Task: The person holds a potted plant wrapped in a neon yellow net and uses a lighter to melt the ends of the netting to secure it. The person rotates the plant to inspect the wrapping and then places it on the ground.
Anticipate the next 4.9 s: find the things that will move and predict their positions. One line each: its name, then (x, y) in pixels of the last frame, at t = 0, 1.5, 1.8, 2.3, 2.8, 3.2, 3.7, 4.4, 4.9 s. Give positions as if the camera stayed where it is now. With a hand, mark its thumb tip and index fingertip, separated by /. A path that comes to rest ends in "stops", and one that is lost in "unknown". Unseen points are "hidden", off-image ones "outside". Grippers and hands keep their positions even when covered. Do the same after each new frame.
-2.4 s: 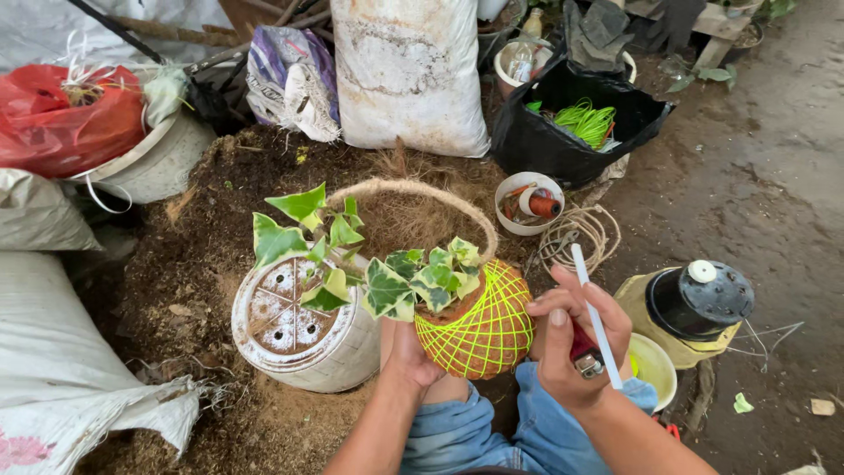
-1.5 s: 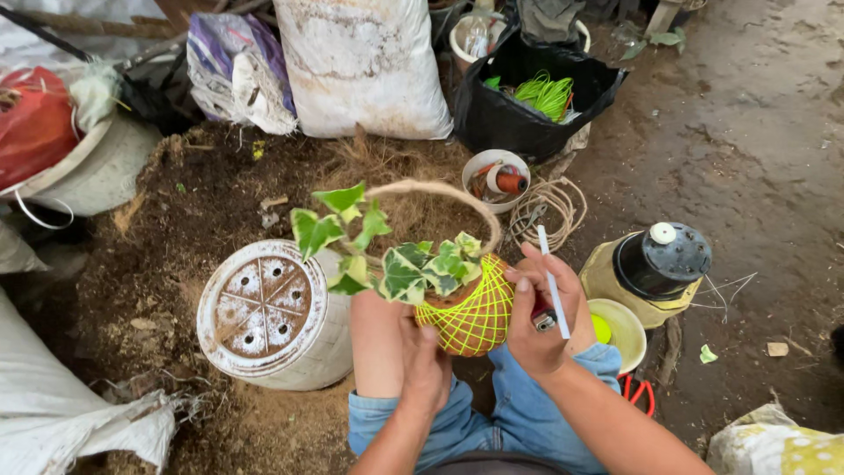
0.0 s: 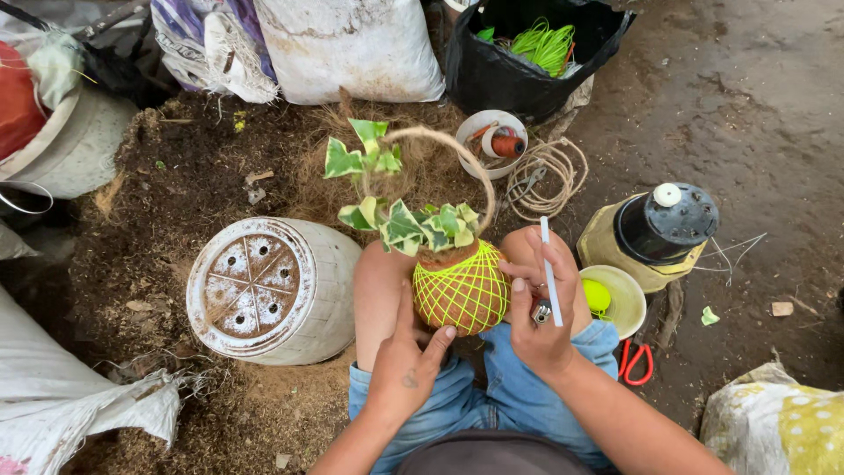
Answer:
white glue stick: (550, 272) (393, 285) (394, 262) (403, 256) stops
red lighter: (542, 309) (550, 286) (485, 295) stops
left hand: (450, 331)/(402, 281) (416, 304)/(407, 275) (407, 273)/(413, 261) (418, 267)/(415, 247) (423, 267)/(419, 252) stops
right hand: (522, 279)/(545, 245) (521, 305)/(517, 286) (473, 306)/(462, 291) (493, 262)/(475, 299) (491, 267)/(473, 300) stops

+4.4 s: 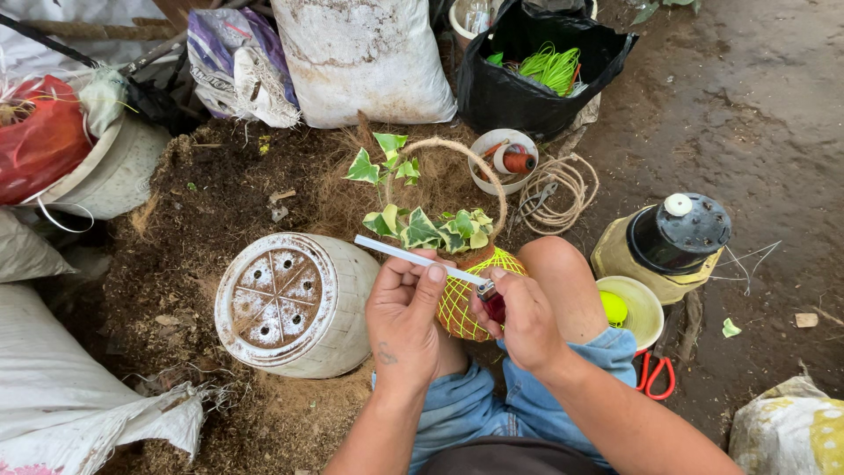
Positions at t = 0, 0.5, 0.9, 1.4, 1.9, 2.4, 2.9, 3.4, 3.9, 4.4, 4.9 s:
white glue stick: (421, 259) (421, 259) (421, 260) (462, 261) (559, 225) (519, 226) (507, 218) (505, 214) (497, 224) (484, 242) (480, 251)
red lighter: (492, 301) (492, 301) (494, 299) (517, 281) (569, 241) (542, 243) (530, 244) (528, 244) (520, 257) (509, 273) (503, 275)
left hand: (437, 270)/(432, 255) (437, 270)/(434, 257) (438, 270)/(435, 256) (490, 280)/(480, 275) (475, 326)/(410, 293) (499, 331)/(416, 272) (500, 334)/(416, 277) (501, 334)/(418, 277) stops
right hand: (500, 272)/(480, 303) (499, 272)/(480, 305) (505, 272)/(478, 290) (496, 303)/(490, 286) (541, 247)/(539, 235) (527, 251)/(524, 245) (511, 258)/(513, 253) (506, 254)/(511, 251) (502, 265)/(505, 257) (501, 272)/(497, 260) (500, 276)/(496, 256)

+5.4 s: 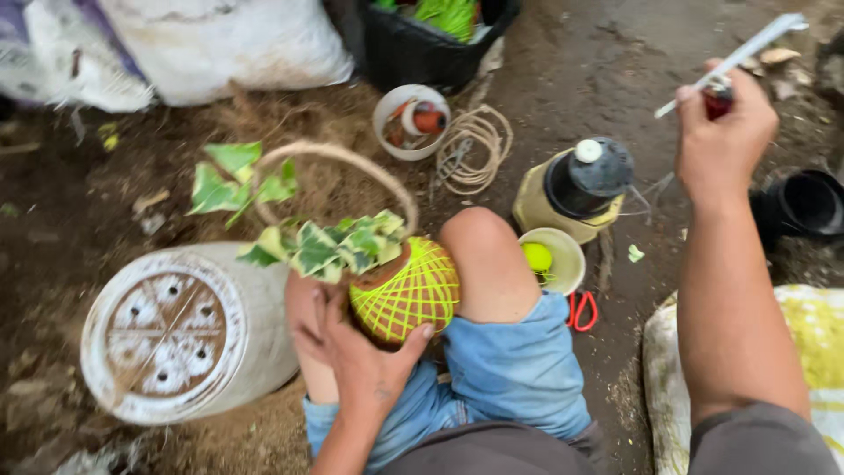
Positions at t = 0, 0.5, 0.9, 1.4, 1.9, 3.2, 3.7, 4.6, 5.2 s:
ivy plant ball in neon yellow net: (401, 286) (403, 283) (403, 285) (407, 284) (409, 287) (403, 254) (404, 252) (403, 247) (382, 213)
white glue stick: (728, 65) (609, 159) (609, 163) (606, 176) stops
red lighter: (717, 96) (612, 177) (613, 180) (624, 173) stops
left hand: (429, 328)/(342, 278) (424, 325)/(335, 280) (424, 326)/(335, 280) (431, 328)/(343, 279) (439, 334)/(345, 277) (292, 218)/(356, 201) (308, 221)/(365, 207) (309, 217)/(348, 198) (289, 219)/(343, 192)
right hand: (690, 99)/(706, 77) (601, 189)/(612, 167) (597, 190)/(615, 176) (630, 160)/(637, 160) (512, 220)/(512, 178) (465, 154)/(395, 183) (448, 146)/(393, 173) (443, 145)/(385, 175) (431, 145)/(405, 151)

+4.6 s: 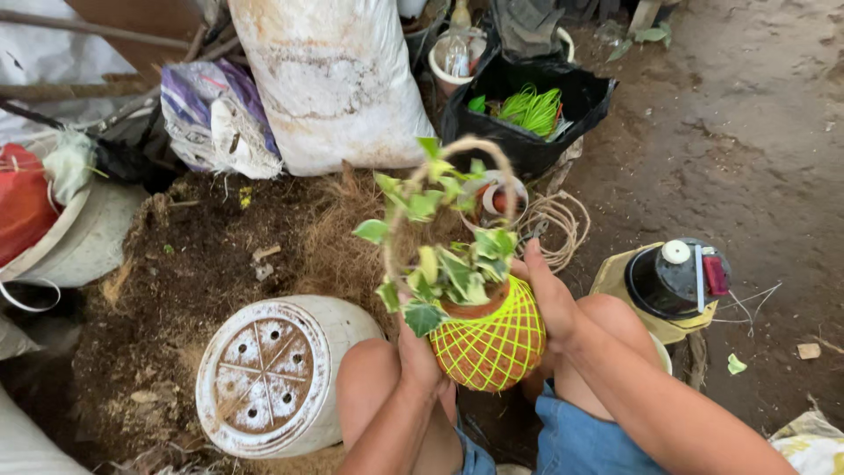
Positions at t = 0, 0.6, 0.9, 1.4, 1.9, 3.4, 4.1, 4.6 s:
ivy plant ball in neon yellow net: (485, 331) (468, 297) (467, 298) (443, 280) (461, 269) (475, 323) (493, 370) (485, 350)
left hand: (404, 294)/(437, 278) (387, 294)/(433, 271) (388, 288)/(430, 267) (372, 283)/(416, 251) (370, 282)/(417, 252) (395, 288)/(446, 270) (420, 302)/(474, 293) (410, 297)/(460, 283)
right hand: (531, 243)/(473, 262) (521, 245)/(494, 242) (497, 295)/(503, 241) (457, 319)/(479, 231) (518, 289)/(503, 224) (516, 328)/(493, 272) (525, 400)/(502, 324) (497, 354)/(492, 271)

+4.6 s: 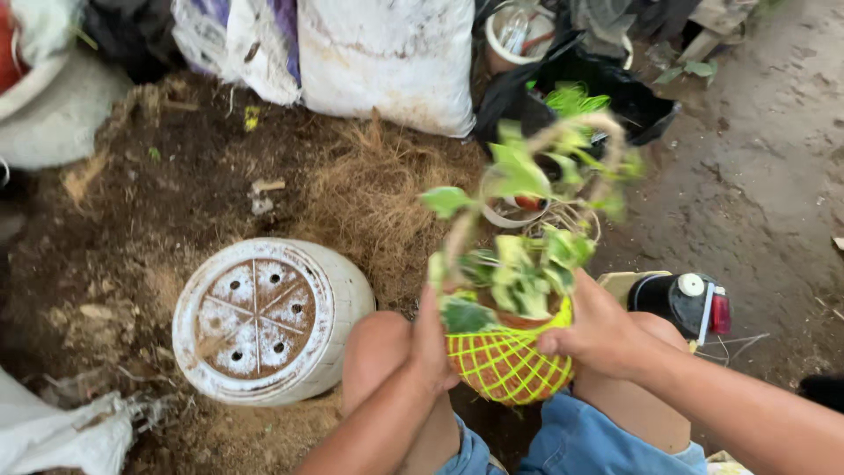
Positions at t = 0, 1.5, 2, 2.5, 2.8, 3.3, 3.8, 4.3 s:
ivy plant ball in neon yellow net: (509, 342) (515, 305) (485, 283) (489, 278) (502, 278) (496, 287) (503, 271) (513, 288)
left hand: (436, 275)/(487, 269) (463, 300)/(470, 257) (409, 274)/(467, 255) (414, 266)/(471, 257) (446, 271)/(458, 250) (466, 292)/(444, 232) (382, 280)/(390, 221) (490, 333)/(462, 245)
right hand: (532, 348)/(527, 263) (648, 212)/(543, 190) (734, 229)/(753, 142) (581, 235)/(579, 234) (579, 250)/(545, 230) (549, 249)/(501, 254) (573, 242)/(510, 239) (603, 283)/(529, 231)

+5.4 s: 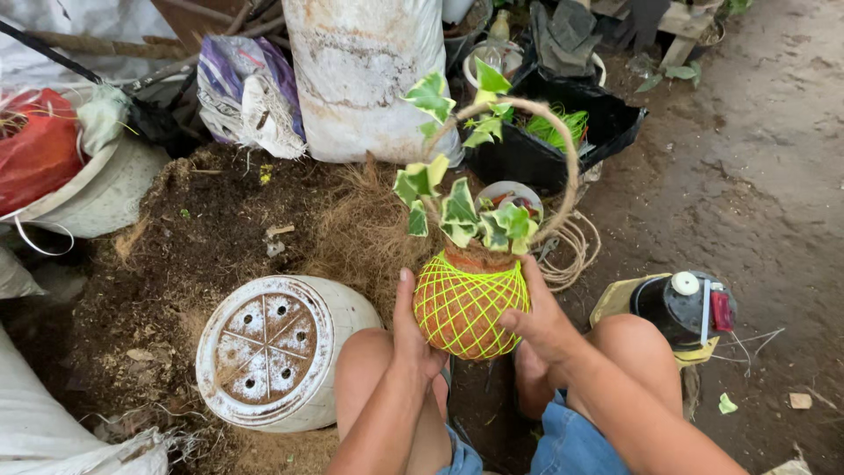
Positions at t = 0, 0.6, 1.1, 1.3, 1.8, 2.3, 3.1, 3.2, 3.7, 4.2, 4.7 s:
ivy plant ball in neon yellow net: (472, 300) (475, 283) (496, 263) (493, 266) (488, 277) (478, 293) (477, 291) (482, 282) (467, 308) (467, 322) (456, 310)
left hand: (403, 271)/(459, 270) (382, 257)/(454, 234) (409, 254)/(441, 232) (416, 255)/(444, 230) (408, 251)/(448, 231) (376, 242)/(451, 235) (385, 259)/(451, 243) (379, 265)/(435, 240) (390, 256)/(466, 231) (386, 276)/(446, 245) (368, 265)/(440, 228)
right hand: (511, 317)/(504, 247) (556, 277)/(523, 231) (577, 241)/(509, 227) (578, 258)/(523, 226) (573, 253)/(512, 237) (516, 335)/(516, 243) (545, 297)/(503, 249) (542, 290)/(508, 247) (506, 337)/(517, 239) (484, 383)/(507, 249) (466, 370)/(501, 242)

